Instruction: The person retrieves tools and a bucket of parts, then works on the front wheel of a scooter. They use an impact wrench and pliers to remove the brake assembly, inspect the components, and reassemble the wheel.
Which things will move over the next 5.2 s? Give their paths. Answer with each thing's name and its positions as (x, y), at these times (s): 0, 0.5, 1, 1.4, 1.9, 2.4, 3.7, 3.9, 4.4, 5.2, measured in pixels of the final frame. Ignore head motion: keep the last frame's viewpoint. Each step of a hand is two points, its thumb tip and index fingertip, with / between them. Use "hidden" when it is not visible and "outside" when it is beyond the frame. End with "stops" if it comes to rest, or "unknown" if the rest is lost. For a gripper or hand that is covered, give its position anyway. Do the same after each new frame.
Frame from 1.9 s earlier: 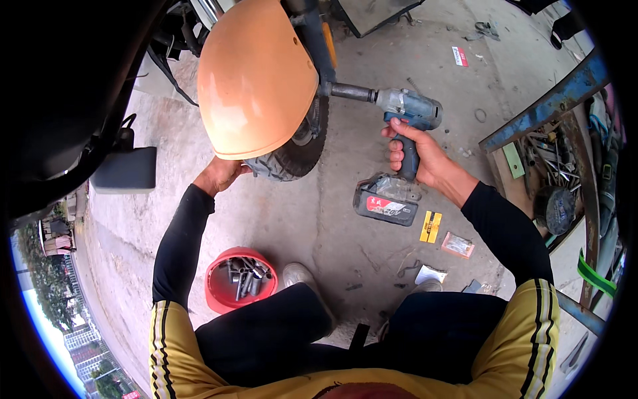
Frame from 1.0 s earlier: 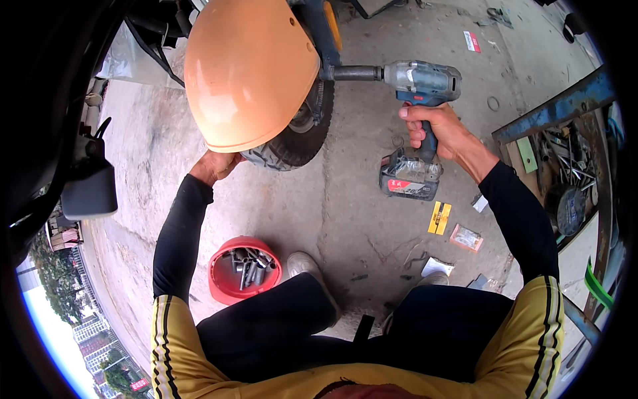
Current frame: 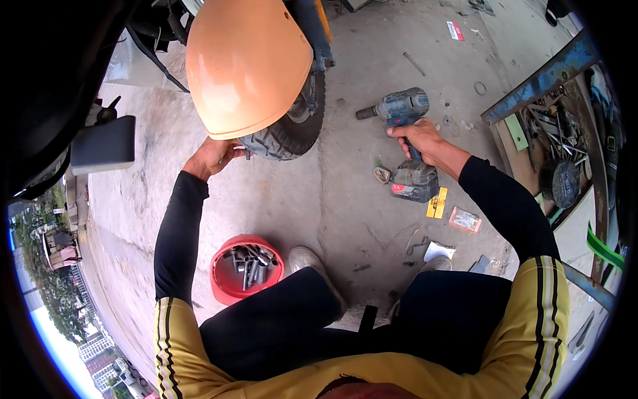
blue-gray cordless impact wrench: (410, 140) (433, 187) (439, 193) stops
long steel impact socket: (367, 113) (391, 160) (398, 162) stops
metal pliers: (245, 152) (277, 182) (320, 205) stops
wooden-handled ball-peen hammer: hidden hidden hidden hidden (555, 117) (530, 155) (536, 176) (469, 171) (400, 116) (432, 141)
scooter wheel with black tire: (289, 120) (289, 120) (289, 120) (289, 120) (289, 117) (288, 115) (301, 125) (307, 119) (309, 118) (322, 113)
left hand: (241, 124)/(251, 124) (268, 195)/(274, 192) (303, 178)/(301, 171) (291, 178)/(273, 150) (281, 154)/(257, 128) (302, 159)/(287, 140) (294, 143)/(269, 102) (297, 140)/(273, 104) (286, 140)/(266, 109) (316, 139)/(300, 104)
right hand: (390, 131)/(399, 134) (416, 177)/(420, 182) (513, 129)/(516, 130) (563, 128)/(569, 125) (556, 120)/(563, 119) (520, 144)/(533, 141) (525, 167)/(533, 155) (445, 138)/(454, 153) (365, 55)/(374, 78) (407, 103)/(414, 114)

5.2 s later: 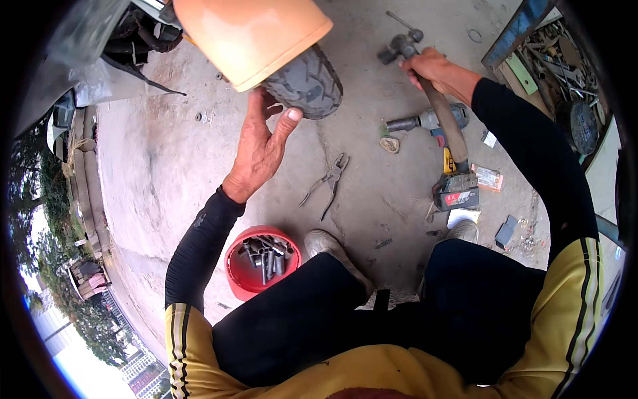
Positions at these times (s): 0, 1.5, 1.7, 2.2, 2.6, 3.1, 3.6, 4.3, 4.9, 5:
wooden-handled ball-peen hammer: (432, 95) (456, 100) stops
long steel axle bolt: hidden (186, 126) (210, 156) (215, 139) stops
scooter wheel with black tire: (302, 85) (320, 70) (312, 75) (316, 86) (290, 98) (278, 101) (284, 107) (286, 114) stops
left hand: (298, 111)/(277, 80) (182, 141)/(191, 155) (209, 160)/(206, 150) (258, 66)/(273, 52) (264, 90)/(272, 85) (234, 123)/(239, 115) (258, 127)/(224, 100) (268, 122)/(231, 100) (286, 135)/(229, 105) (282, 135)/(228, 106)
right hand: (398, 62)/(407, 72) (300, 81)/(325, 32) (289, 95)/(312, 42) (283, 113)/(316, 60) (289, 134)/(318, 87) (267, 162)/(281, 109) (330, 96)/(330, 89) (333, 62)/(343, 46) (280, 94)/(300, 48) (278, 95)/(301, 49)

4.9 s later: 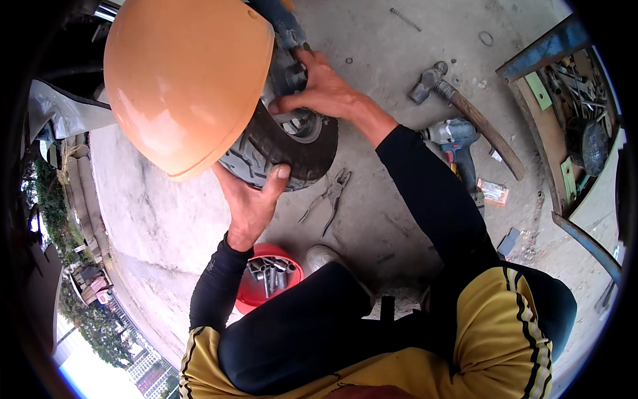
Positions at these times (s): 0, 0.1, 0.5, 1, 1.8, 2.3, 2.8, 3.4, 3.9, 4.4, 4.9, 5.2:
metal pliers: (330, 197) (330, 197) (330, 197) (330, 197) (338, 193) (394, 174) (394, 74) (388, 86) (388, 153) (361, 180) stops
scooter wheel with black tire: (287, 135) (287, 136) (282, 134) (285, 134) (280, 123) (279, 122) (279, 128) (276, 128) (275, 125) (280, 131) stops
left hand: (286, 167)/(218, 128) (282, 168)/(217, 129) (274, 166)/(217, 131) (275, 167)/(218, 127) (274, 167)/(219, 132) (265, 168)/(214, 131) (264, 173)/(209, 134) (259, 171)/(208, 136) (258, 170)/(205, 132) (282, 175)/(216, 141) (285, 178)/(219, 140) (276, 178)/(213, 138)
right hand: (275, 112)/(296, 52) (274, 113)/(297, 54) (271, 113)/(297, 58) (275, 113)/(298, 54) (327, 215)/(331, 201) (393, 186)/(389, 152) (399, 93)/(396, 87) (402, 101)/(403, 104) (403, 177)/(407, 166) (272, 118)/(292, 47) (271, 113)/(294, 61) (269, 112)/(291, 60)

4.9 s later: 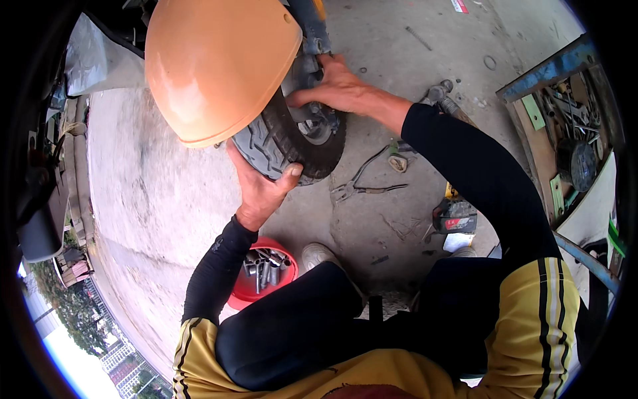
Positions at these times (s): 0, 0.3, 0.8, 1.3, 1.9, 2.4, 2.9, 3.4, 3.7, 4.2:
scooter wheel with black tire: (292, 128) (288, 126) (286, 130) (284, 114) (273, 109) stops
round drum brake assembly: (308, 88) (307, 86) (316, 88) (405, 70) (416, 72) (416, 76) (401, 84) (381, 87) (366, 93) (350, 96)
left hand: (299, 167)/(237, 124) (292, 165)/(232, 122) (285, 168)/(228, 127) (266, 168)/(212, 138) (289, 193)/(283, 171) (372, 165)/(341, 101) (407, 136)/(355, 55) (384, 133)/(365, 86) (380, 127)/(363, 90) (348, 129)/(351, 90)
right hand: (292, 106)/(314, 63) (289, 104)/(313, 61) (305, 110)/(326, 58) (422, 56)/(396, 53) (443, 40)/(407, 48) (449, 41)/(408, 44) (435, 49)/(393, 52) (399, 37)/(360, 61) (379, 54)/(350, 80) (394, 151)/(389, 140)

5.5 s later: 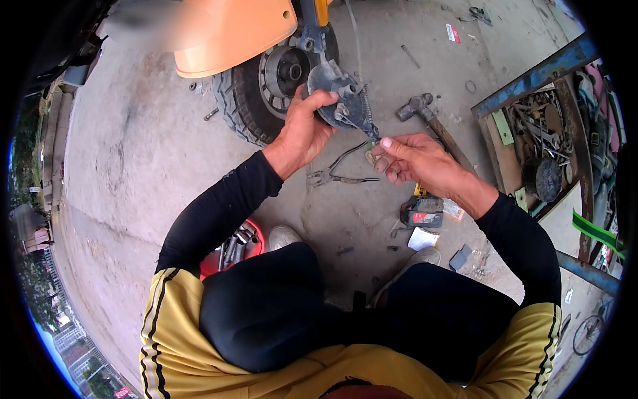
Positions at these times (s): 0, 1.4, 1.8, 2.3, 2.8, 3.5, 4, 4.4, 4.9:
blue-gray cordless impact wrench: (424, 199) (424, 199) (424, 199) (424, 199) (424, 199) (429, 188) (407, 188) (434, 168) (423, 175)
long steel impact socket: (389, 143) (389, 143) (389, 143) (389, 143) (389, 143) (378, 163) (371, 189) (319, 157) (319, 159)
wooden-handled ball-peen hammer: (439, 130) (439, 130) (430, 125) (438, 126) (442, 125) (413, 132) stops
round drum brake assembly: (339, 98) (352, 75) stops
left hand: (335, 93)/(330, 78) (275, 229)/(286, 234) (237, 268)/(230, 262) (243, 261)/(230, 245) (250, 264)/(242, 248) (349, 200)/(334, 167) (370, 203)/(353, 192) (317, 178)/(310, 169) (262, 251)/(255, 237)
right hand: (383, 141)/(375, 152) (395, 139)/(391, 138) (421, 153)/(415, 156) (449, 167)/(448, 158) (448, 157)/(456, 137) (413, 186)/(415, 182) (397, 210)/(398, 203) (420, 184)/(418, 179) (412, 195)/(411, 190)

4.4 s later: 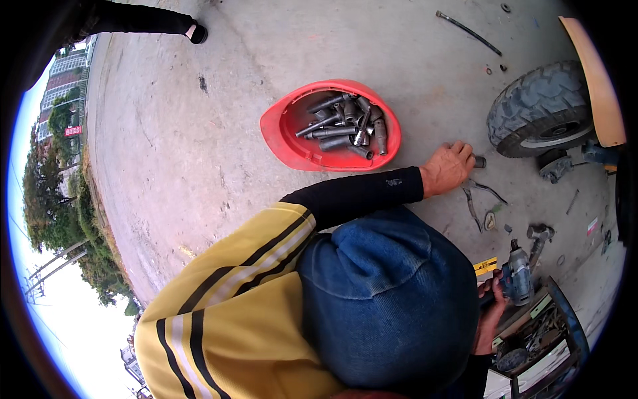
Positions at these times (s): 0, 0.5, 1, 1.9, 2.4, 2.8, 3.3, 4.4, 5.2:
blue-gray cordless impact wrench: (510, 279) (502, 271) (500, 275) (498, 275) (497, 275) (495, 276) (495, 278) (500, 271) (502, 271)
red hard hat holding sockets: (332, 126) (332, 126) (332, 126) (332, 126) (332, 126) (332, 126) (334, 124) (300, 128) (318, 115)
left hand: (461, 173)/(465, 162) (361, 164)/(373, 150) (355, 129)/(358, 112) (304, 139)/(299, 130) (331, 145)/(322, 121) (333, 145)/(316, 135) (303, 125)/(294, 93) (315, 149)/(326, 148) (334, 183)/(335, 174)
right hand: (498, 278)/(498, 269) (486, 273)/(486, 266) (484, 276)/(486, 272) (484, 276)/(485, 272) (483, 276)/(484, 271) stops

